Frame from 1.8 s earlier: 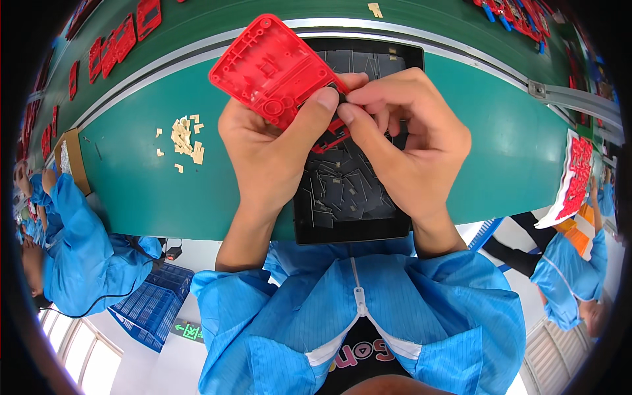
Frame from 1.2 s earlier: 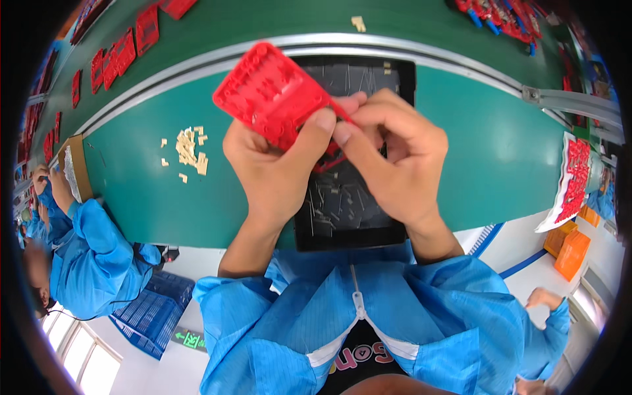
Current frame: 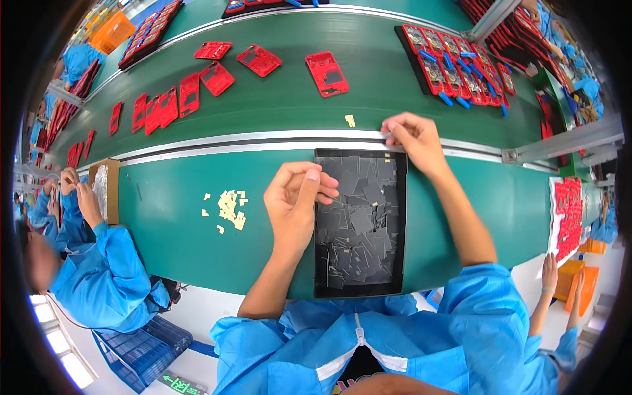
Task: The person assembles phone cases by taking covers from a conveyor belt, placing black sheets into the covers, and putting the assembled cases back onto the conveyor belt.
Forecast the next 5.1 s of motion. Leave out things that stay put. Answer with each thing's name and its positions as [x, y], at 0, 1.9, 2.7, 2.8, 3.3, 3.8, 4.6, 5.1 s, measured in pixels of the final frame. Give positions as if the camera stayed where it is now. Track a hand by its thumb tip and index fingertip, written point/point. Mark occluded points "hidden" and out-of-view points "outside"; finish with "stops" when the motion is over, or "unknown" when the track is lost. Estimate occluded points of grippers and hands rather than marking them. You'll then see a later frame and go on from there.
red phone cover: [213, 50] [192, 55] [210, 94] [221, 118] [292, 164] [325, 143] [327, 159] [313, 152]
black sheet: hidden hidden hidden hidden [360, 190] [367, 156] [377, 149] [352, 155]
left hand: [312, 168]/[319, 169] [199, 62]/[193, 51] [184, 90]/[193, 93] [199, 123]/[198, 115] [308, 152]/[300, 123] [330, 150]/[308, 117] [323, 169]/[311, 127] [318, 163]/[310, 133]
right hand: [391, 124]/[386, 127] [396, 138]/[391, 141] [393, 152]/[392, 147] [369, 179]/[372, 169] [379, 191]/[371, 183] [374, 166]/[377, 144] [381, 154]/[381, 132] [363, 159]/[353, 143]

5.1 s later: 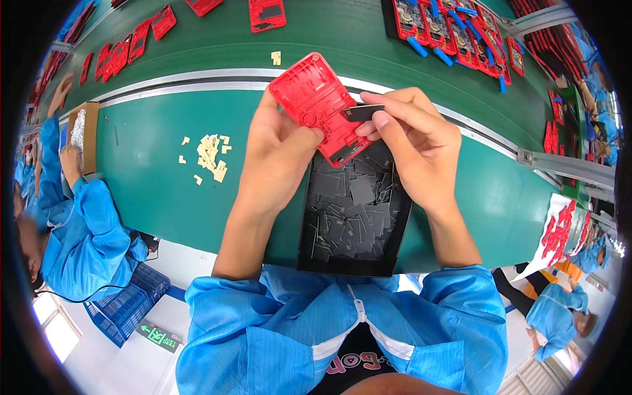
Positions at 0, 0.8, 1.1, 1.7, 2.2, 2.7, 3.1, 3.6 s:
red phone cover: [321, 109] [331, 96] [329, 96] [324, 98] [310, 114] [312, 118] [318, 118] [347, 148]
black sheet: [363, 113] [355, 116] [356, 117] [346, 116] [336, 133] [335, 138] [350, 139] [393, 180]
left hand: [319, 115]/[313, 77] [325, 113]/[309, 77] [324, 114]/[308, 76] [333, 120]/[311, 82] [336, 130]/[311, 88] [339, 129]/[315, 89] [349, 138]/[318, 86] [384, 181]/[346, 112]
right hand: [376, 120]/[367, 97] [377, 121]/[380, 111] [377, 122]/[380, 111] [363, 131]/[366, 117] [346, 143]/[350, 138] [346, 145]/[351, 145] [362, 150]/[366, 143] [388, 174]/[398, 163]

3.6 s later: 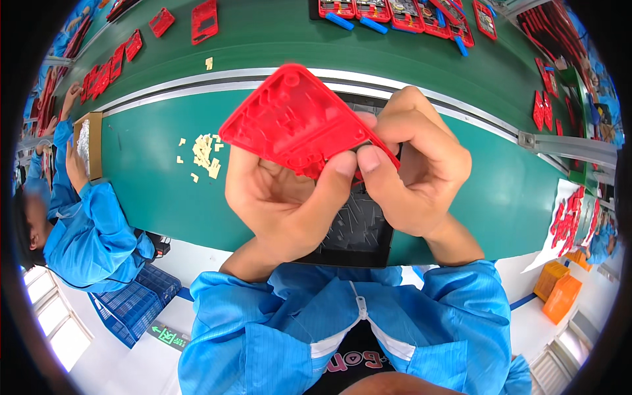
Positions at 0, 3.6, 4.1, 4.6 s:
red phone cover: [304, 126] [109, 69] stops
black sheet: [357, 156] [127, 62] stops
left hand: [348, 158]/[304, 94] [143, 81]/[139, 81] stops

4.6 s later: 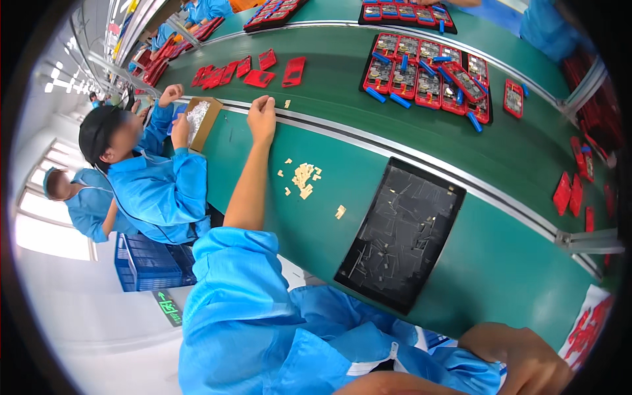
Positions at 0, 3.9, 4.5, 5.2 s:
red phone cover: [562, 194] [562, 194] [543, 174] [412, 189]
left hand: [273, 98]/[270, 96] [263, 98]/[264, 96] [304, 142]/[313, 133] [360, 138]/[399, 144]

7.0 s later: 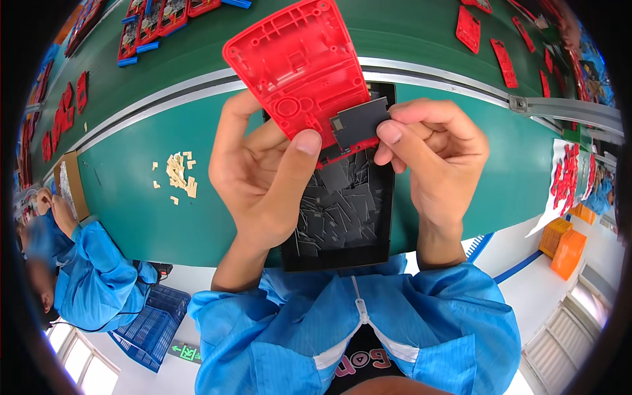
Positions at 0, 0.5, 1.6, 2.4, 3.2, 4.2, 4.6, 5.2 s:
red phone cover: [304, 79] [311, 81] [287, 122] [275, 129] [276, 16] stops
red phone cover: [468, 30] [468, 30] [468, 30] [468, 30] [412, 6] [274, 85] [292, 79] [299, 84]
black sheet: [359, 122] [352, 122] [339, 140] [324, 147] [280, 22] stops
black sheet: hidden hidden hidden hidden hidden [334, 120] [347, 113] [338, 110]
left hand: [306, 138]/[282, 81] [316, 138]/[288, 88] [327, 136]/[325, 108] [314, 134]/[314, 104] [282, 98]/[302, 84] [240, 100]/[269, 69] [289, 110]/[281, 80] [302, 121]/[289, 89]
right hand: [385, 131]/[394, 114] [377, 137]/[387, 116] [341, 151]/[346, 144] [332, 149]/[340, 144] [417, 24]/outside [356, 127]/[341, 105] [371, 120]/[373, 98] [370, 119]/[369, 104]

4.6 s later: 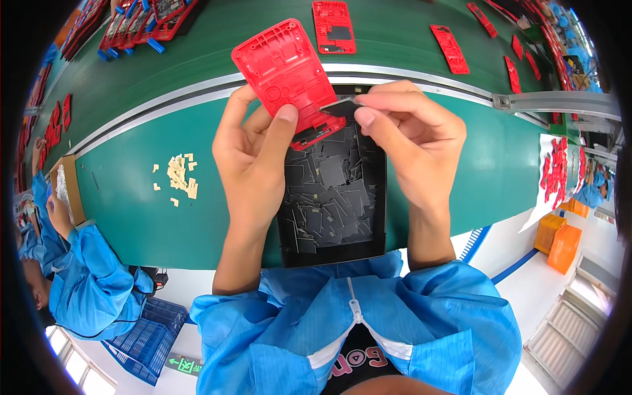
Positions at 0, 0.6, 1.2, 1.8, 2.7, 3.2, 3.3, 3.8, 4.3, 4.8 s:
red phone cover: [289, 84] [293, 89] [284, 81] [281, 100] [273, 131] [279, 148] [281, 148] [351, 26] [327, 26] [327, 26]
red phone cover: [449, 49] [449, 49] [449, 49] [449, 49] [449, 49] [449, 49] [449, 49] [449, 49] [398, 27] [215, 88]
black sheet: [342, 109] [333, 107] [324, 105] [318, 114] [316, 137] [333, 147] [335, 147] [360, 31] [333, 32] [333, 32]
left hand: [289, 109]/[281, 84] [301, 119]/[289, 91] [302, 119]/[286, 89] [305, 120]/[296, 86] [303, 131]/[302, 111] [327, 161]/[318, 118] [328, 162]/[320, 121] [289, 106]/[280, 84] [278, 101]/[288, 89] [245, 94]/[240, 72]
right hand: [363, 116]/[364, 96] [361, 116]/[360, 103] [352, 117]/[352, 104] [342, 127]/[341, 110] [317, 152]/[317, 142] [328, 156]/[328, 145] [329, 157]/[328, 147] [364, 29]/[362, 31] [388, 54]/[398, 10] [338, 137]/[344, 123]

